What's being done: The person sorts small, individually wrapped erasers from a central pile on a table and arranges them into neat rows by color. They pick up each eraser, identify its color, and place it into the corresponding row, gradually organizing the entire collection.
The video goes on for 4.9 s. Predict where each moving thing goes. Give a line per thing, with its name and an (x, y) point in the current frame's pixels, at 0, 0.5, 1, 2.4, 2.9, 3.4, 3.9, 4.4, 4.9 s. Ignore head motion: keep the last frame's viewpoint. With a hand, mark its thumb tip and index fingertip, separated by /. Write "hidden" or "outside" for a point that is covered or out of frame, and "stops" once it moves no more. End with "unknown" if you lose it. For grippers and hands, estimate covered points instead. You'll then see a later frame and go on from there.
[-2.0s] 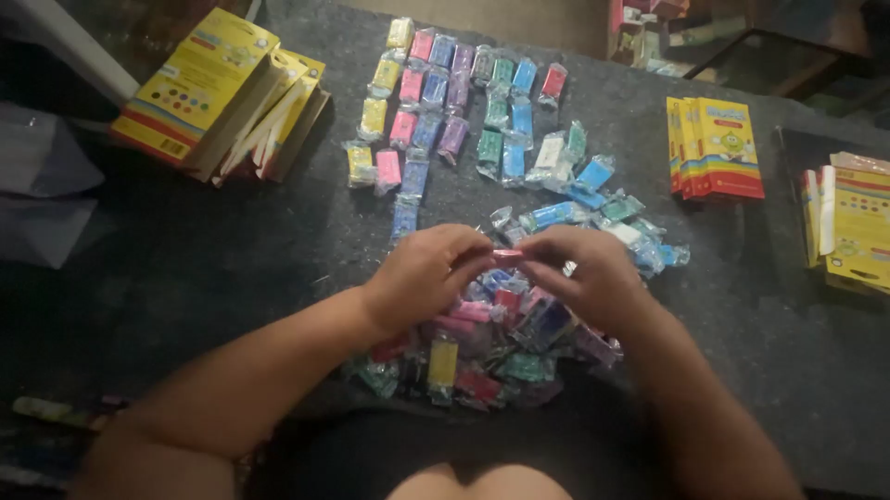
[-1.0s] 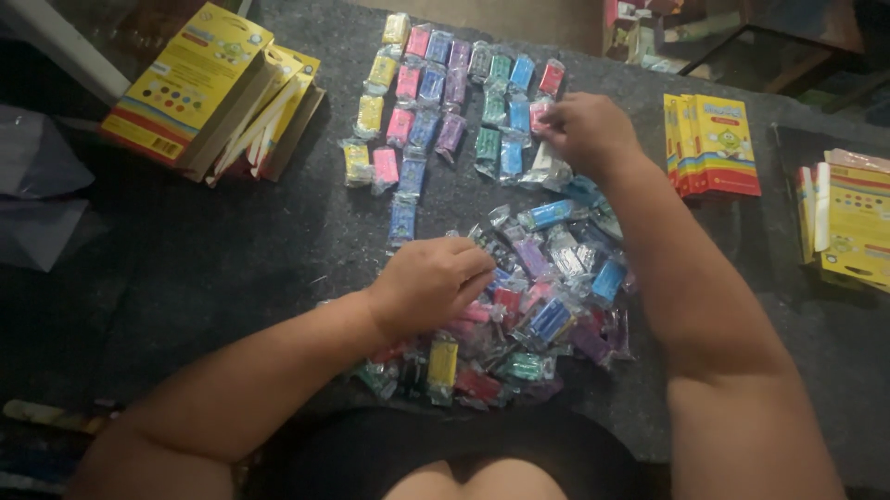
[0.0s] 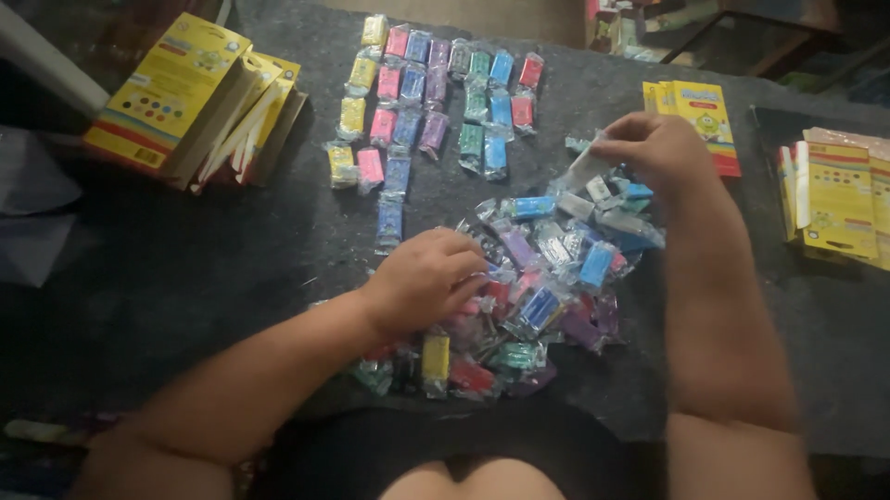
white wrapped eraser: (584, 164) (580, 165) (600, 132) (552, 84) stops
white wrapped eraser: (599, 190) (599, 190) (599, 190) (599, 190) (599, 190) (599, 190) (590, 175) (580, 171) (559, 162)
left hand: (487, 281)/(480, 273) (489, 298)/(490, 289) (491, 303)/(490, 295) stops
right hand: (585, 154)/(600, 143) (581, 163)/(598, 157) (605, 125)/(606, 112) (551, 135)/(558, 118) (572, 93)/(567, 75) (589, 173)/(599, 171) (582, 169)/(612, 182) (564, 180)/(601, 188) (534, 178)/(575, 185)

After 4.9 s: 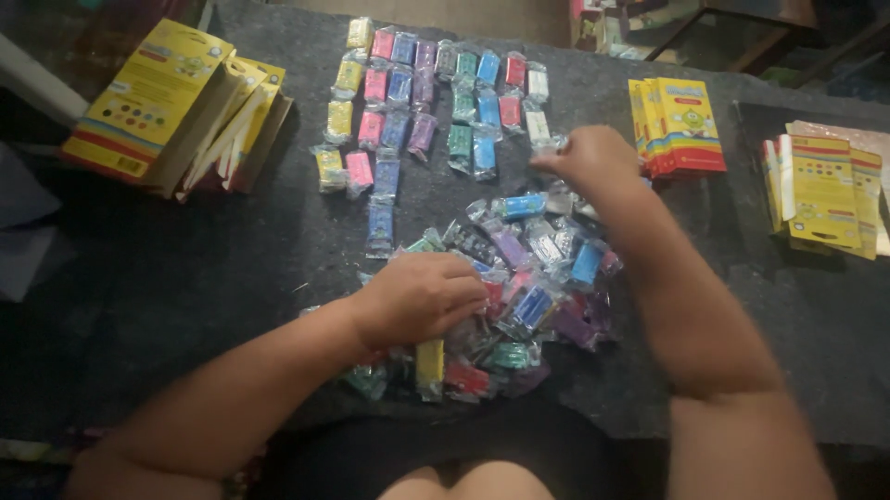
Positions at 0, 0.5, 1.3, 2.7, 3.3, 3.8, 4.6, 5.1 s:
light blue wrapped eraser: (523, 206) (523, 206) (523, 201) (491, 190) stops
light blue wrapped eraser: hidden (620, 151) (620, 151) (620, 151) (620, 151) (620, 151) (492, 141) (487, 152)
left hand: (483, 306)/(481, 297) (485, 305)/(482, 297) (483, 292)/(484, 240) (483, 327)/(485, 289) (484, 326)/(488, 288) (482, 321)/(483, 270) (482, 320)/(478, 262) (483, 320)/(480, 263)
right hand: (524, 176)/(565, 183) (549, 228)/(566, 207) (530, 216)/(525, 188) (473, 203)/(507, 180) (502, 193)/(523, 183) (641, 151)/(647, 139) (481, 155)/(499, 136) (581, 113)/(585, 115)

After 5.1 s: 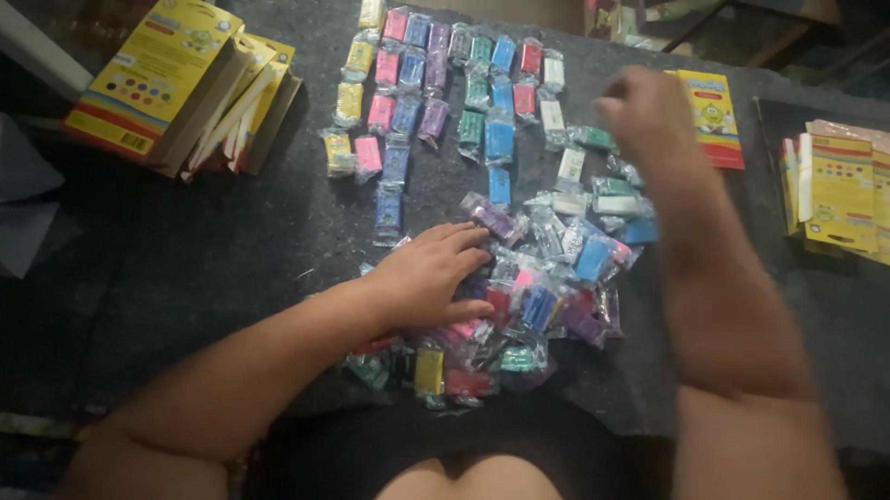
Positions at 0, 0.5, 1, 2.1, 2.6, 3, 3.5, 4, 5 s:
light blue wrapped eraser: (647, 173) (647, 168) (525, 81) (498, 101) stops
light blue wrapped eraser: (638, 232) (638, 232) (638, 232) (638, 232) (650, 217) (544, 53) (504, 52) stops
light blue wrapped eraser: (592, 258) (592, 258) (592, 258) (592, 258) (592, 258) (592, 258) (592, 258) (592, 258) (504, 193)
right hand: (598, 105)/(602, 106) (645, 184)/(649, 174) (535, 69)/(531, 65) (659, 198)/(665, 206) (665, 228)/(663, 225) (551, 63)/(552, 53) (524, 56)/(527, 56) (594, 191)/(598, 196) (504, 180)/(502, 166)

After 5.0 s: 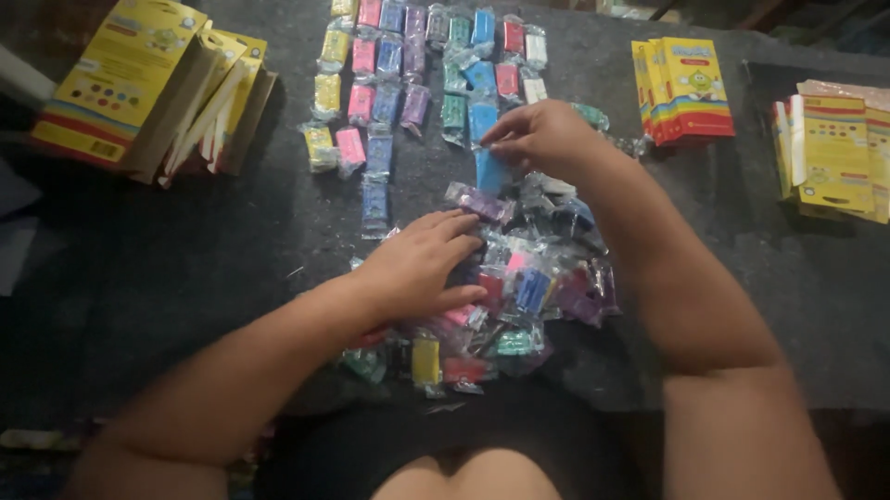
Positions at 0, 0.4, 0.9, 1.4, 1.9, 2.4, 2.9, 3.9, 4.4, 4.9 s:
dark blue wrapped eraser: hidden hidden (594, 213) (598, 230) (615, 182) (609, 186) stops
purple wrapped eraser: (480, 203) (480, 203) (480, 203) (480, 203) (480, 203) (480, 203) (466, 188) (395, 157) stops
purple wrapped eraser: hidden hidden hidden hidden hidden (404, 248) (404, 248) (404, 248) (415, 199) (427, 6)
left hand: (483, 297)/(478, 243) (484, 296)/(476, 245) (477, 274)/(476, 230) (480, 300)/(495, 219) (473, 291)/(492, 225) (406, 200)/(409, 191) (327, 252)/(328, 248) (322, 251)/(319, 242) (377, 302)/(373, 276) (380, 302)/(375, 279)
right hand: (489, 154)/(486, 140) (504, 149)/(520, 125) (668, 184)/(665, 183) (599, 242)/(589, 233) (627, 190)/(627, 169) (580, 202)/(576, 194) (462, 191)/(478, 191) (407, 223)/(419, 215) (414, 216)/(425, 209) (426, 10)/(434, 8)

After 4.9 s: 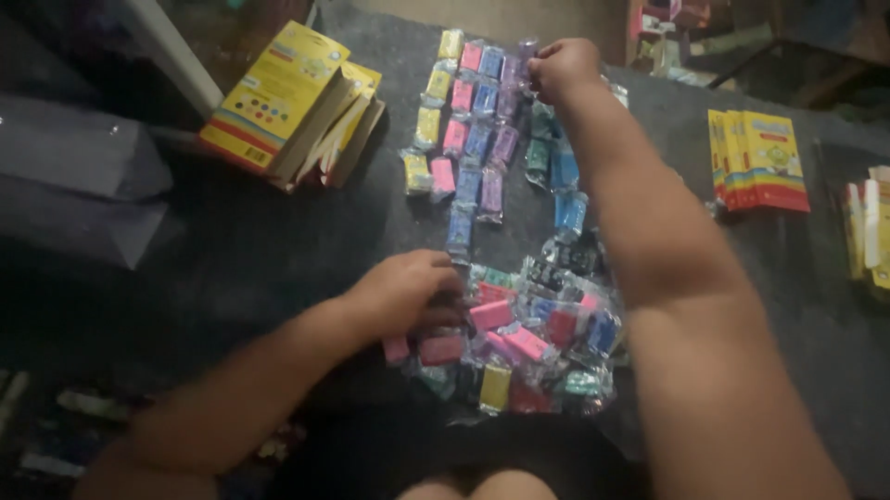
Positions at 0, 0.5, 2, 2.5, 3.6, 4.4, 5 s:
black wrapped eraser: hidden hidden (554, 105) (518, 81) (516, 102) stops
green wrapped eraser: (496, 279) (496, 279) (496, 279) (496, 279) (496, 279) (496, 279) (543, 187)
dark blue wrapped eraser: (602, 332) (602, 332) (602, 332) (602, 332) (602, 332) (637, 285) hidden
left hand: (460, 321)/(457, 299) (457, 324)/(457, 301) (461, 271)/(461, 264) (461, 287)/(460, 278) (458, 294)/(464, 256) (481, 311)/(458, 307) (544, 187)/(541, 192)
right hand: (525, 62)/(532, 61) (520, 64)/(527, 59) (547, 115)/(553, 119) (516, 102)/(530, 111) (604, 315)/(596, 257) (652, 324)/(658, 288) (646, 269)/(650, 244)

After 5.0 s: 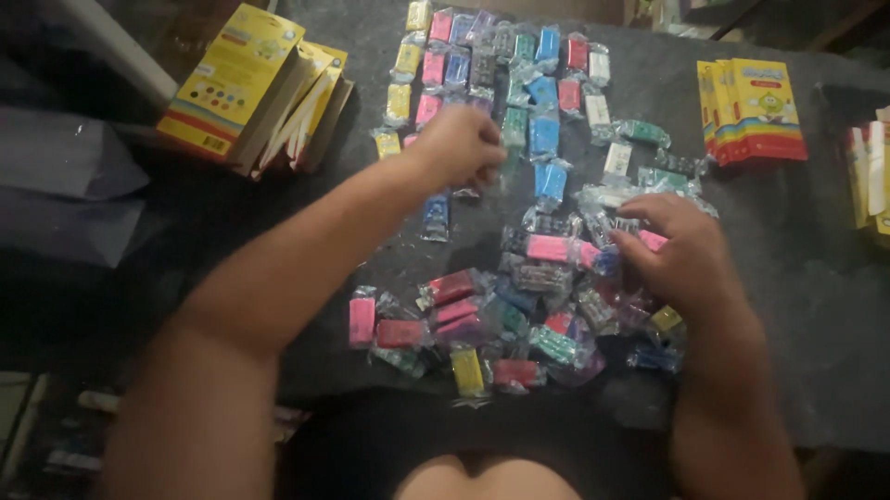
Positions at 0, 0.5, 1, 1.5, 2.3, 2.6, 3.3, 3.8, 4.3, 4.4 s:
green wrapped eraser: (503, 160) (518, 131) stops
green wrapped eraser: (642, 133) (642, 133) (635, 130) (590, 31) (515, 42) (526, 40) stops
pink wrapped eraser: (549, 249) (549, 249) (549, 249) (549, 249) (549, 249) (549, 249) (544, 248) (623, 217) (485, 93) (461, 51)
left hand: (505, 159)/(503, 166) (511, 125)/(497, 125) (504, 175)/(494, 165) (432, 214)/(428, 208) (427, 225)/(420, 214) (424, 215)/(425, 205) (496, 325)/(499, 291) (476, 302)/(464, 291) (489, 97)/(489, 109) (467, 48)/(465, 44)
right hand: (616, 238)/(619, 211) (643, 232)/(646, 218) (647, 152)/(652, 142) (576, 61)/(594, 44) (508, 46)/(536, 40) (526, 43)/(551, 40) (554, 280)/(540, 250) (613, 220)/(626, 201) (566, 212)/(565, 197) (575, 207)/(575, 191)

